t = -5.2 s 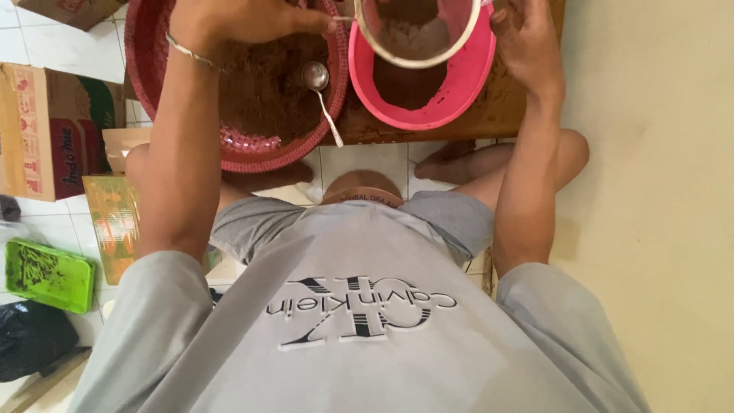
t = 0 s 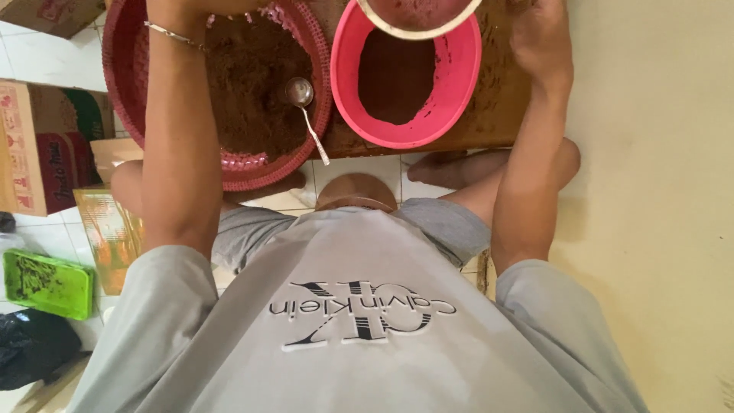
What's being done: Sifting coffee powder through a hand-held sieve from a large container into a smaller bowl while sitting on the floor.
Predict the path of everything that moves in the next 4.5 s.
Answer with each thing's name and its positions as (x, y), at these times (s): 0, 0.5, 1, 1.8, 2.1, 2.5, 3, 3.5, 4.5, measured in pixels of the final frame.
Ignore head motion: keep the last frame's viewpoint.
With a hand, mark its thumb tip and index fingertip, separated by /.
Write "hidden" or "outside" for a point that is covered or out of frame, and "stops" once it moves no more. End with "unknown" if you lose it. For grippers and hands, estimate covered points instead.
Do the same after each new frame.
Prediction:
metal hand-held sieve: (419, 9) (415, 10) (313, 52) (195, 100) (179, 97) (200, 102) (197, 95) (205, 93) (202, 98)
metal spoon: (306, 115) (306, 115) (306, 115) (291, 113) (294, 48) (299, 81) (267, 83) (228, 96) (290, 113)
right hand: outside outside (485, 52)/(486, 16) (321, 140)/(325, 160) (324, 88)/(332, 69) (323, 99)/(335, 115) (306, 113)/(295, 127) (266, 132)/(263, 111) (310, 145)/(313, 124)

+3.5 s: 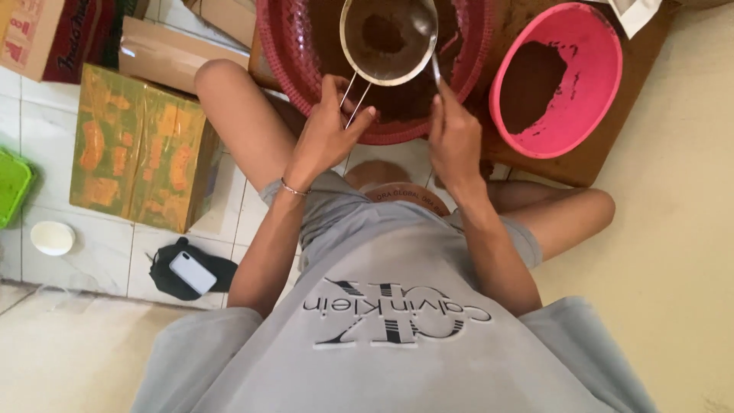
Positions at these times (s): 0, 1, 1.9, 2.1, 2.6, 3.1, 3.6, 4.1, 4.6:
metal hand-held sieve: (389, 33) (355, 34) (348, 28) (344, 30) (349, 38) (354, 44) (335, 33) (372, 14) (536, 10)
metal spoon: (432, 50) (435, 90) (460, 65) (459, 70) (456, 80) (437, 87) (459, 71) (450, 89) (450, 89)
left hand: (370, 111)/(347, 85) (338, 112)/(323, 92) (335, 111)/(317, 85) (332, 110)/(315, 83) (335, 119)/(320, 91) (336, 125)/(321, 98) (323, 116)/(307, 94) (350, 99)/(335, 72) (468, 70)/(463, 30)
right hand: (437, 101)/(439, 79) (437, 128)/(437, 109) (465, 118)/(474, 108) (461, 129)/(468, 125) (462, 112)/(474, 118) (454, 122)/(450, 131) (470, 123)/(463, 98) (437, 159)/(459, 121) (600, 120)/(614, 81)

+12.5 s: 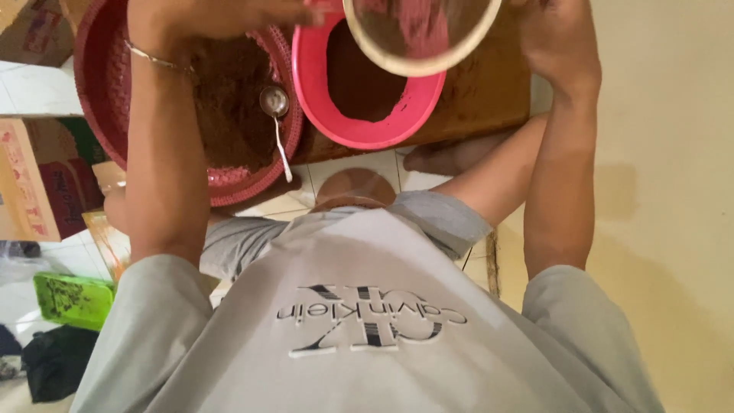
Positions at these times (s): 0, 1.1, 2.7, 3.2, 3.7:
metal hand-held sieve: (421, 16) (332, 74) (206, 122) (230, 122) (277, 131)
metal spoon: (278, 125) (278, 125) (203, 75) (213, 69) (224, 63)
left hand: (309, 13)/(284, 25) (300, 173)/(289, 149) (237, 192)/(234, 174) (244, 193)/(243, 173) (282, 205)/(281, 180)
right hand: (512, 3)/(509, 3) (416, 165)/(418, 173) (342, 42)/(347, 40) unknown

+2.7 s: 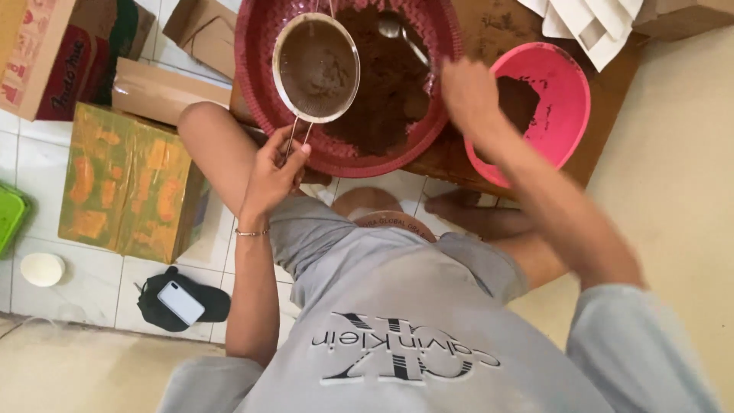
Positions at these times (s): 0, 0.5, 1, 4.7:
metal hand-held sieve: (315, 68) (334, 81) (377, 115) (275, 90)
metal spoon: (406, 39) (426, 42) (446, 45) hidden
left hand: (306, 150)/(304, 130) (308, 154)/(311, 134) (345, 184)/(349, 160) (277, 174)/(275, 152)

